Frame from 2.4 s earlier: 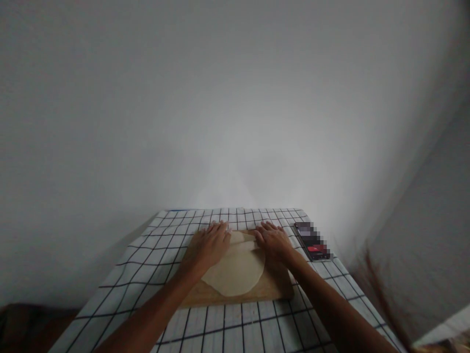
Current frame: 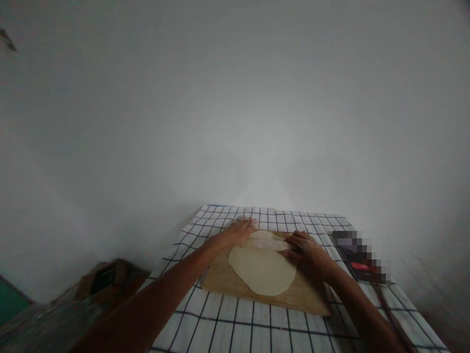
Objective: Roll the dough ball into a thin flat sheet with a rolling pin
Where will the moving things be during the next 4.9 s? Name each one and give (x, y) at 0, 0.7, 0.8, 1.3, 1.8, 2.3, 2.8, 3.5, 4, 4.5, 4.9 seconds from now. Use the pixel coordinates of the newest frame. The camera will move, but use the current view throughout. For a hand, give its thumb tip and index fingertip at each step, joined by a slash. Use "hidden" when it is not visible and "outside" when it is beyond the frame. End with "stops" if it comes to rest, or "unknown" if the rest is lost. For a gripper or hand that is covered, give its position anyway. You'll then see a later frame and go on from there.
wooden rolling pin: (270, 244) (266, 248) (264, 252) (264, 252) (270, 241) (262, 259) (272, 247) (275, 247) (278, 260) (299, 246) (292, 260)
right hand: (286, 253)/(285, 247) (283, 244)/(284, 256) (283, 247)/(281, 255) (282, 253)/(277, 245) (285, 245)/(277, 242) (278, 270)/(278, 256) (290, 249)/(290, 248) (295, 241)/(290, 244) (302, 280)/(303, 269) unknown

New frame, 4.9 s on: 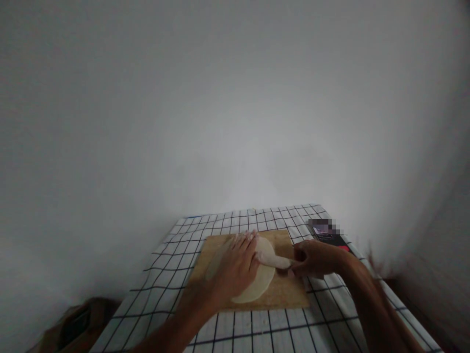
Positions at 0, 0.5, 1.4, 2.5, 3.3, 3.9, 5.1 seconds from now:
wooden rolling pin: (270, 260) (267, 243) (267, 250) (267, 272) (270, 244) (289, 290) (293, 261)
left hand: (259, 258)/(259, 238) (254, 240)/(253, 228) (258, 262)/(257, 242) (249, 287)/(258, 264) (259, 236)/(261, 227) (278, 280)/(283, 256) (283, 240)/(289, 235)
right hand: (292, 273)/(299, 265) (285, 233)/(285, 233) (285, 250)/(280, 245) (294, 288)/(284, 272) (283, 234)/(283, 231) (312, 298)/(314, 292) (308, 270)/(315, 266)

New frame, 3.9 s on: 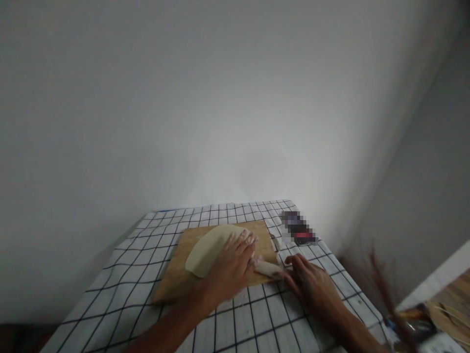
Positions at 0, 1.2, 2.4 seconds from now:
wooden rolling pin: (266, 269) (268, 246) (265, 256)
left hand: (257, 261)/(261, 242) (260, 230)/(266, 226) (260, 235)/(262, 224)
right hand: (284, 272)/(285, 269) (282, 251)/(286, 249) (283, 254)/(287, 266)

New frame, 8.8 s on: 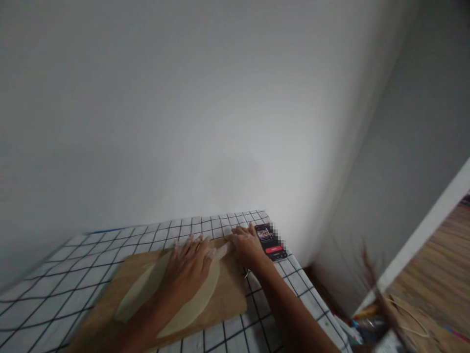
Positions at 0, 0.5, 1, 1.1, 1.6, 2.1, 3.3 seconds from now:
wooden rolling pin: (219, 253) (213, 245) (222, 247) (222, 246) (216, 241) (229, 249) (217, 240)
left hand: (207, 259)/(211, 246) (202, 240)/(206, 232) (219, 254)/(218, 241) (219, 253)/(220, 241) (208, 239)/(210, 232) (235, 273)/(232, 251) (214, 242)/(214, 236)
right hand: (234, 244)/(225, 238) (221, 245)/(218, 232) (225, 243)/(221, 240) (223, 245)/(220, 238) (224, 238)/(221, 231) (227, 228)/(225, 239) (225, 232)/(221, 232)

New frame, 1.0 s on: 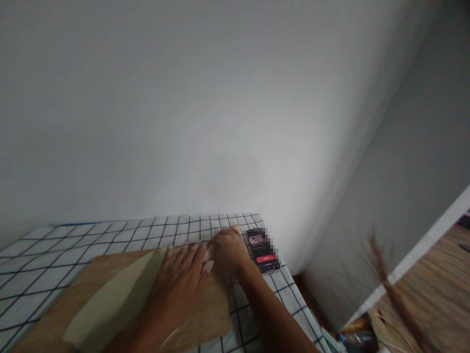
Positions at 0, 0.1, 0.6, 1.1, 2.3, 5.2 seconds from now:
wooden rolling pin: (209, 253) (209, 251) (202, 245) (215, 255) (204, 245) (174, 253)
left hand: (204, 261)/(204, 246) (204, 260)/(206, 245) (193, 242)/(197, 235) (219, 284)/(219, 258) (200, 247)/(200, 239) (146, 236)/(147, 234)
right hand: (212, 248)/(208, 245) (210, 250)/(207, 242) (212, 242)/(210, 234) (215, 232)/(213, 244) (213, 236)/(209, 236) (190, 268)/(197, 251)

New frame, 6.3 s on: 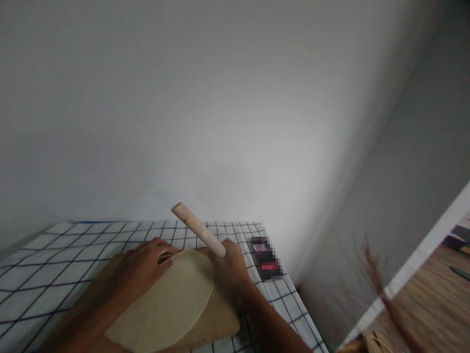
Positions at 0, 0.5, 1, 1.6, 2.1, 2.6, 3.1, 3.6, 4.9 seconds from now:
wooden rolling pin: (206, 235) (199, 243) (194, 246) (202, 240) (203, 241) (215, 231) (198, 191) (199, 228) (216, 242)
flat dough sheet: (167, 301) (165, 305) (164, 307) (165, 304) (167, 302) (163, 297) (132, 256) (145, 276) (154, 306)
left hand: (176, 253)/(177, 253) (181, 254)/(183, 255) (188, 271)/(182, 268) (178, 260)/(188, 256) unknown
right hand: (212, 253)/(216, 258) (208, 261)/(205, 263) (207, 263)/(208, 268) (206, 258)/(208, 263) (205, 269)/(204, 271) (208, 266)/(214, 272) (191, 224)/(193, 227) (193, 256)/(194, 259) (210, 271)/(207, 273)

